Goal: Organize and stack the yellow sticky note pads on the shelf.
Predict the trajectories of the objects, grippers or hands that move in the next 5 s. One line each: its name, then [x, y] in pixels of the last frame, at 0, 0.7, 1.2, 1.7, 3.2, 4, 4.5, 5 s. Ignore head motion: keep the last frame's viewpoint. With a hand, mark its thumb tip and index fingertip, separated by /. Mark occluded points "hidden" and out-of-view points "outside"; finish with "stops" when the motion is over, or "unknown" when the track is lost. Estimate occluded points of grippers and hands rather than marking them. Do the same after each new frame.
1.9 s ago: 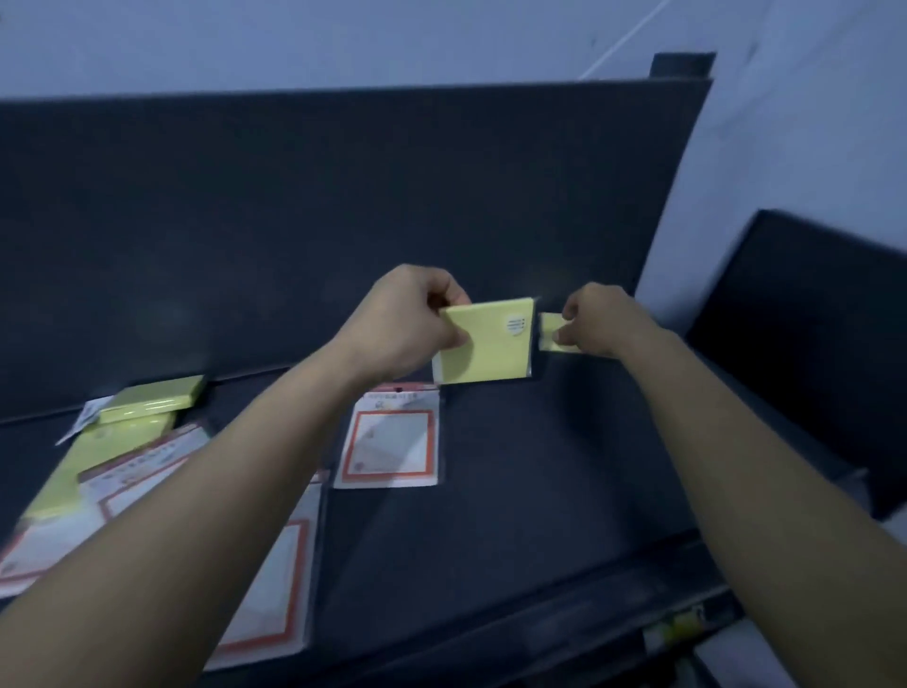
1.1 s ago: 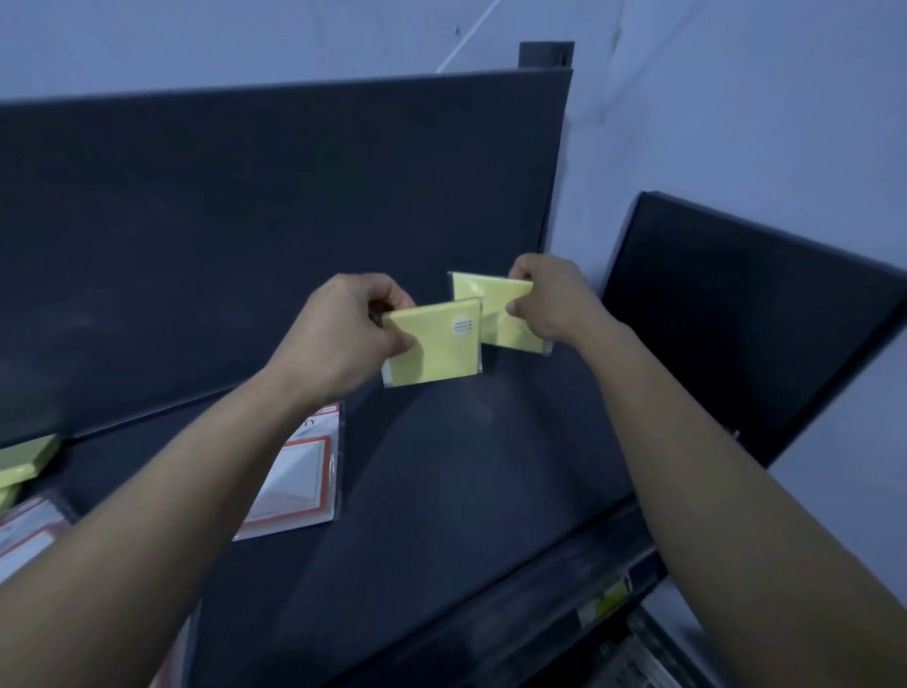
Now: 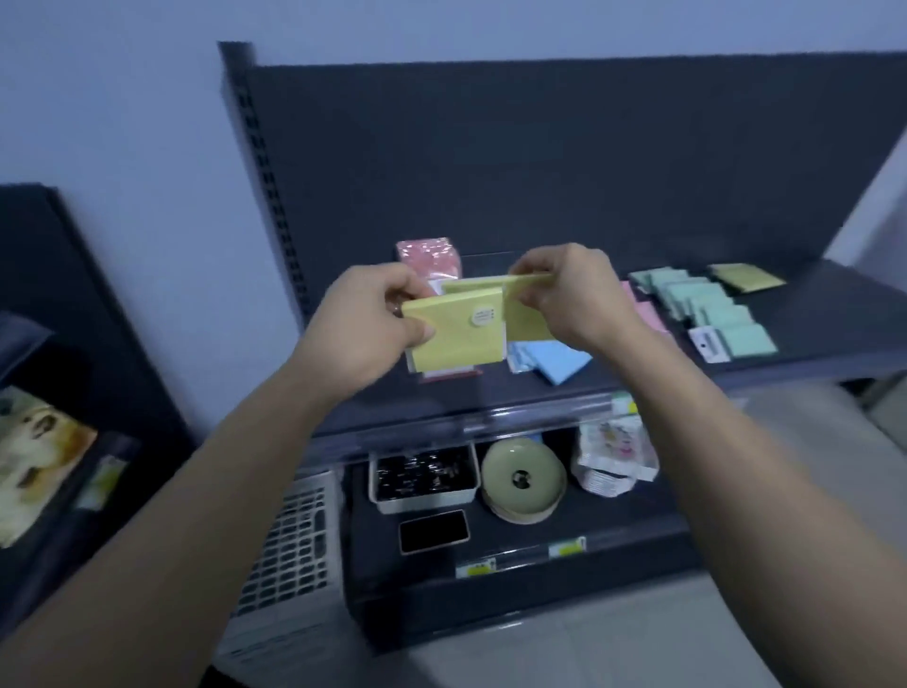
yellow sticky note pad with round sticker: [455, 331] [843, 295] [823, 238] [792, 244] hidden hidden hidden hidden
yellow sticky note pad: [507, 306] [871, 297] [857, 255] [788, 280] hidden hidden hidden hidden
left hand: [433, 331]/[442, 311] [825, 291]/[835, 274] [808, 235]/[815, 223] [782, 244]/[783, 233] [713, 218]/[699, 195] unknown
right hand: [525, 288]/[506, 276] outside/[883, 269] [899, 234]/[861, 231] [805, 264]/[792, 262] [715, 193]/[693, 180] unknown

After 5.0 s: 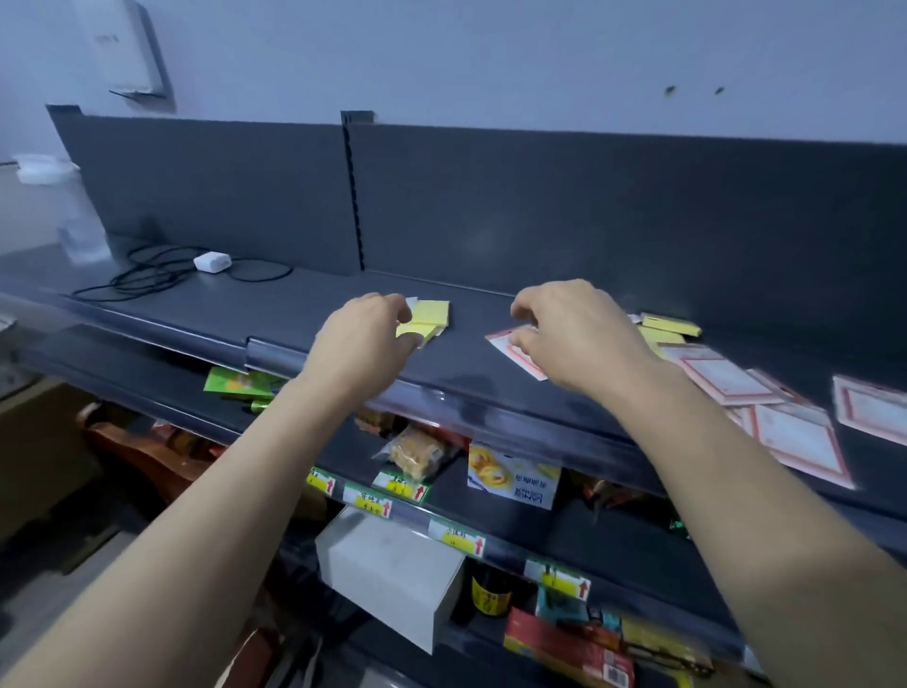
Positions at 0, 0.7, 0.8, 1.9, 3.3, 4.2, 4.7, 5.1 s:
large yellow sticky note pad with white strip: [427, 312] [431, 310] [436, 308] [567, 286] hidden hidden hidden hidden
yellow sticky note pad: [659, 339] [659, 339] [659, 339] [630, 339] hidden hidden hidden hidden
left hand: [415, 327]/[404, 312] [446, 307]/[418, 308] [438, 300]/[421, 297] [559, 278]/[564, 272] unknown
right hand: [516, 321]/[523, 315] [526, 291]/[534, 292] [542, 298]/[552, 298] [630, 333]/[652, 328] unknown

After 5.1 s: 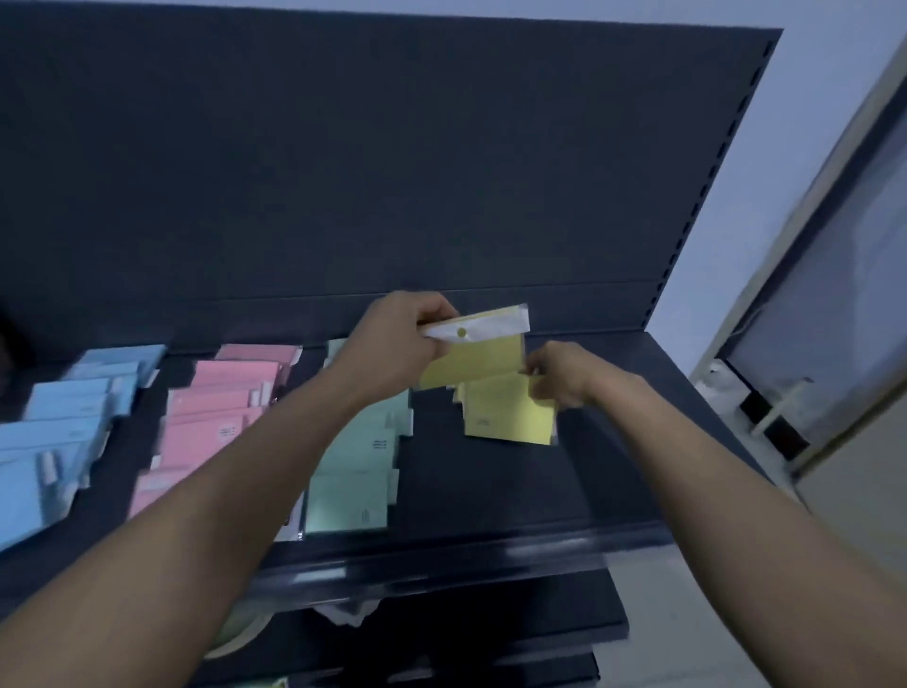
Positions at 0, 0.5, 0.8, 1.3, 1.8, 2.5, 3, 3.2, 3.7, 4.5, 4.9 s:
large yellow sticky note pad with white strip: [473, 349] [504, 396] [510, 415] [510, 431] stops
yellow sticky note pad: [509, 409] [530, 417] hidden hidden hidden hidden hidden hidden hidden hidden hidden
left hand: [443, 342]/[463, 333] [474, 391]/[489, 378] [483, 406]/[491, 383] [351, 342]/[351, 304] unknown
right hand: [542, 385]/[518, 382] [545, 360]/[541, 357] [535, 336]/[536, 339] [394, 316]/[400, 307] outside unknown

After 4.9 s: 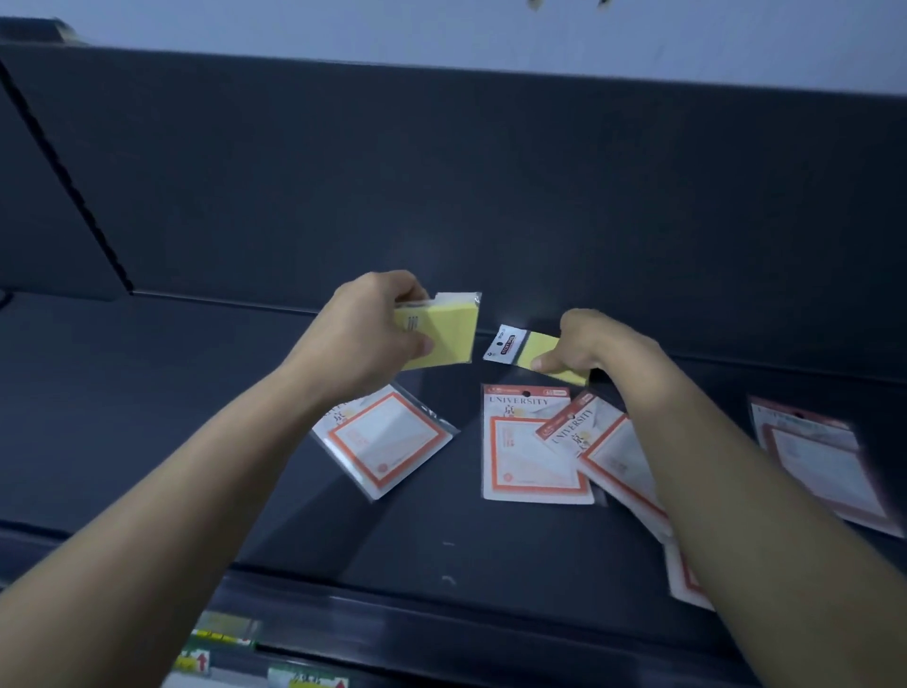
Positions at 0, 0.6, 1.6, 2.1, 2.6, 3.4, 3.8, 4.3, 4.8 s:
small yellow sticky note pad: [438, 332] [510, 338] hidden hidden hidden hidden hidden hidden hidden
yellow sticky note pad with hang tag: [550, 356] [597, 322] hidden hidden hidden hidden hidden hidden hidden
left hand: [423, 336]/[428, 313] [499, 350]/[499, 324] unknown
right hand: [530, 366]/[564, 347] [634, 328]/[614, 317] unknown

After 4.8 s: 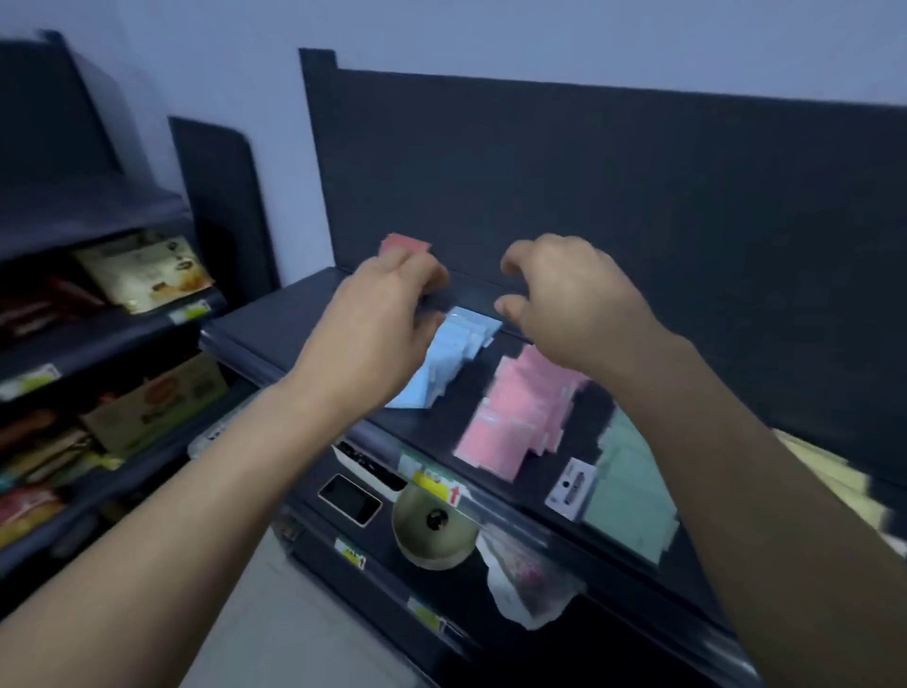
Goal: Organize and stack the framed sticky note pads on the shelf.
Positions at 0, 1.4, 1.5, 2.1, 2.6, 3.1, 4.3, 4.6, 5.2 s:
red-framed sticky note pad: hidden outside outside outside outside outside outside outside [178, 227]
red-framed sticky note pad: hidden outside outside outside outside outside outside [62, 185] [246, 237]
left hand: [434, 310]/[442, 283] outside outside outside outside outside outside outside [158, 212]/[156, 198]
right hand: [500, 285]/[509, 263] outside outside outside outside outside outside [59, 158]/[48, 152] [238, 198]/[240, 196]

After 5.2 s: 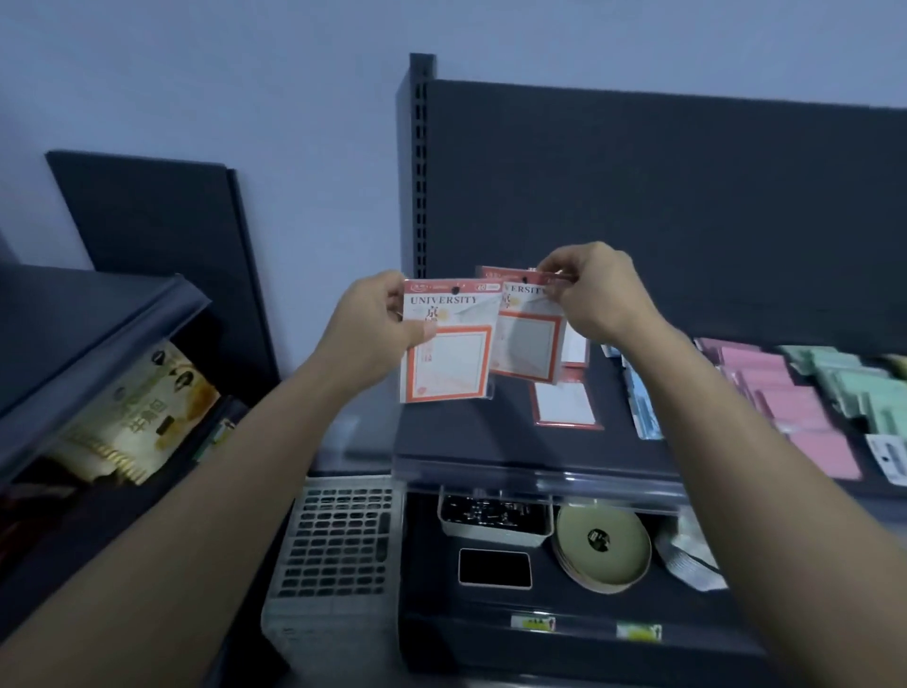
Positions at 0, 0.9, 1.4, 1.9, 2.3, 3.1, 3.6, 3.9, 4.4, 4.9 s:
red-framed sticky note pad: [449, 340] [554, 308] [491, 301] [695, 318] outside outside outside outside outside outside
red-framed sticky note pad: [523, 326] [590, 321] [535, 315] [727, 343] outside outside outside outside outside outside
left hand: [430, 328]/[430, 307] [540, 294]/[540, 282] [478, 289]/[477, 278] [681, 306]/[686, 293] outside outside outside outside outside outside
right hand: [554, 281]/[533, 276] [614, 281]/[595, 278] [563, 272]/[543, 270] [770, 303]/[743, 296] outside outside outside outside outside outside

